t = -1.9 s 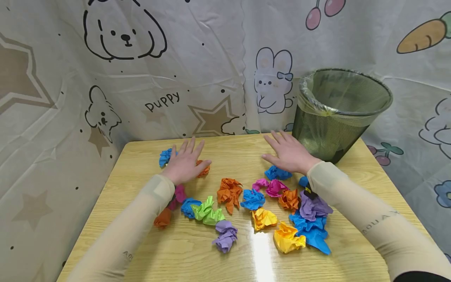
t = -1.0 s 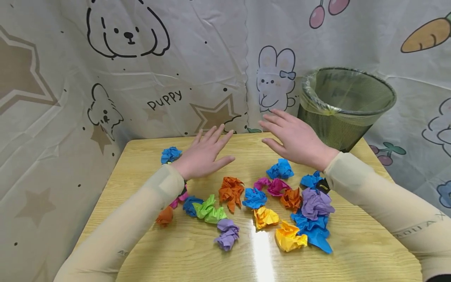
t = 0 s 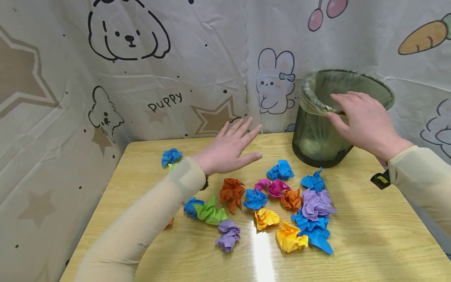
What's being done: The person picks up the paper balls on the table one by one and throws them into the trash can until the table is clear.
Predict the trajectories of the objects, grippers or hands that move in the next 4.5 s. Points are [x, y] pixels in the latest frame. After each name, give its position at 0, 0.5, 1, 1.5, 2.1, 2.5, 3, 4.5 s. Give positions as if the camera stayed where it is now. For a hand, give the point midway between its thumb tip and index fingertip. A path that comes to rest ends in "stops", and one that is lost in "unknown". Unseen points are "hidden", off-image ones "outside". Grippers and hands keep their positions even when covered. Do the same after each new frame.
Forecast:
dark mesh trash can with plastic liner: [337, 118] [337, 117] [336, 117] [324, 117] [308, 119] [294, 119] [277, 121] [239, 127]
left hand: [256, 140] [261, 145] [257, 141] [252, 127] [262, 118] [261, 113] [249, 114] [219, 129]
right hand: [320, 106] [317, 111] [320, 115] [311, 115] [299, 119] [288, 121] [274, 125] [246, 127]

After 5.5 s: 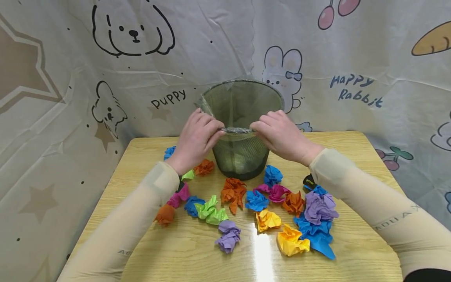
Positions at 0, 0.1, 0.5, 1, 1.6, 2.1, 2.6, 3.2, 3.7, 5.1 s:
left hand: [220, 132] [220, 132] [220, 132] [214, 112] [206, 99] [208, 99] [201, 101] stops
right hand: [247, 133] [247, 132] [247, 132] [246, 132] [247, 132] [247, 132] [247, 132] [247, 132] [246, 132] [295, 146]

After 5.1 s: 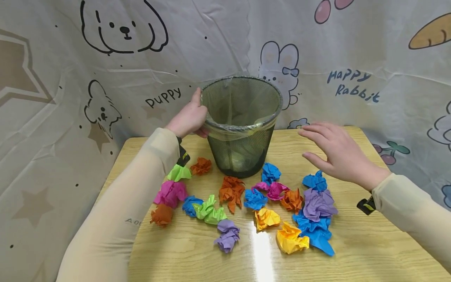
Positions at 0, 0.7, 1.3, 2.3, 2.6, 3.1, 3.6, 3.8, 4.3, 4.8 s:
blue crumpled paper ball: [315, 182] [313, 182] [309, 182] [307, 171] [307, 153] [310, 113] [292, 88] [280, 84] [250, 95] [241, 107]
right hand: [292, 144] [302, 171] [299, 177] [296, 170] [297, 152] [297, 115] [281, 90] [270, 86] [242, 95] [234, 104]

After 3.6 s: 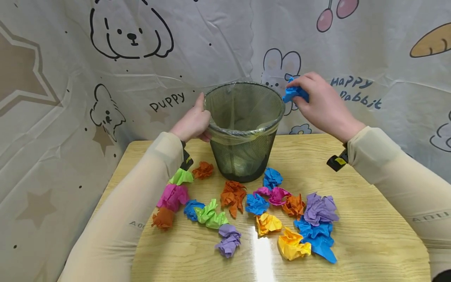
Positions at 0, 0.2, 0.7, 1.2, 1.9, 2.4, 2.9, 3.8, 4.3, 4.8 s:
blue crumpled paper ball: [295, 93] [283, 90] [253, 99] [245, 111] [235, 165] stops
right hand: [283, 95] [273, 91] [245, 100] [237, 109] [237, 106] [248, 101] [268, 101] [280, 146] [269, 171] [267, 179]

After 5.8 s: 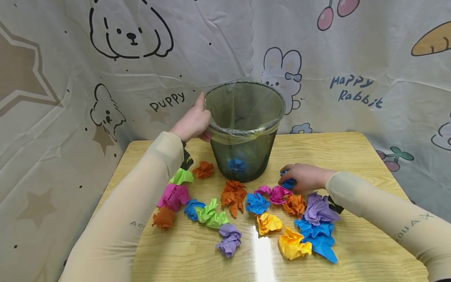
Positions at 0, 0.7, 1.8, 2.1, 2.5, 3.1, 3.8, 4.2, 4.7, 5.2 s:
blue crumpled paper ball: [288, 181] [290, 181] [306, 143] [309, 130] [309, 114] [297, 100] [263, 103] [256, 110] [256, 112] [247, 150]
right hand: [279, 187] [282, 178] [295, 143] [300, 132] [301, 115] [289, 103] [256, 104] [249, 109] [248, 111] [245, 107]

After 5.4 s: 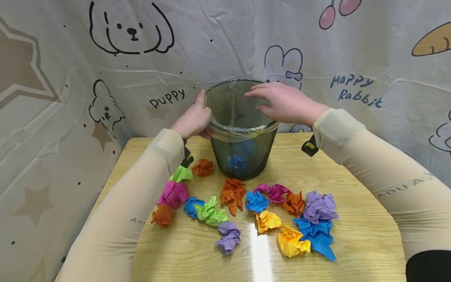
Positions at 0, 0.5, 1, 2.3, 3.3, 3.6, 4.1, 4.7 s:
magenta crumpled paper ball: [275, 192] [275, 192] [275, 192] [275, 192] [271, 196] [270, 195] [269, 190] [269, 183]
right hand: [247, 104] [253, 100] [279, 112] [265, 184] [257, 196] [258, 195] [263, 191] [261, 183]

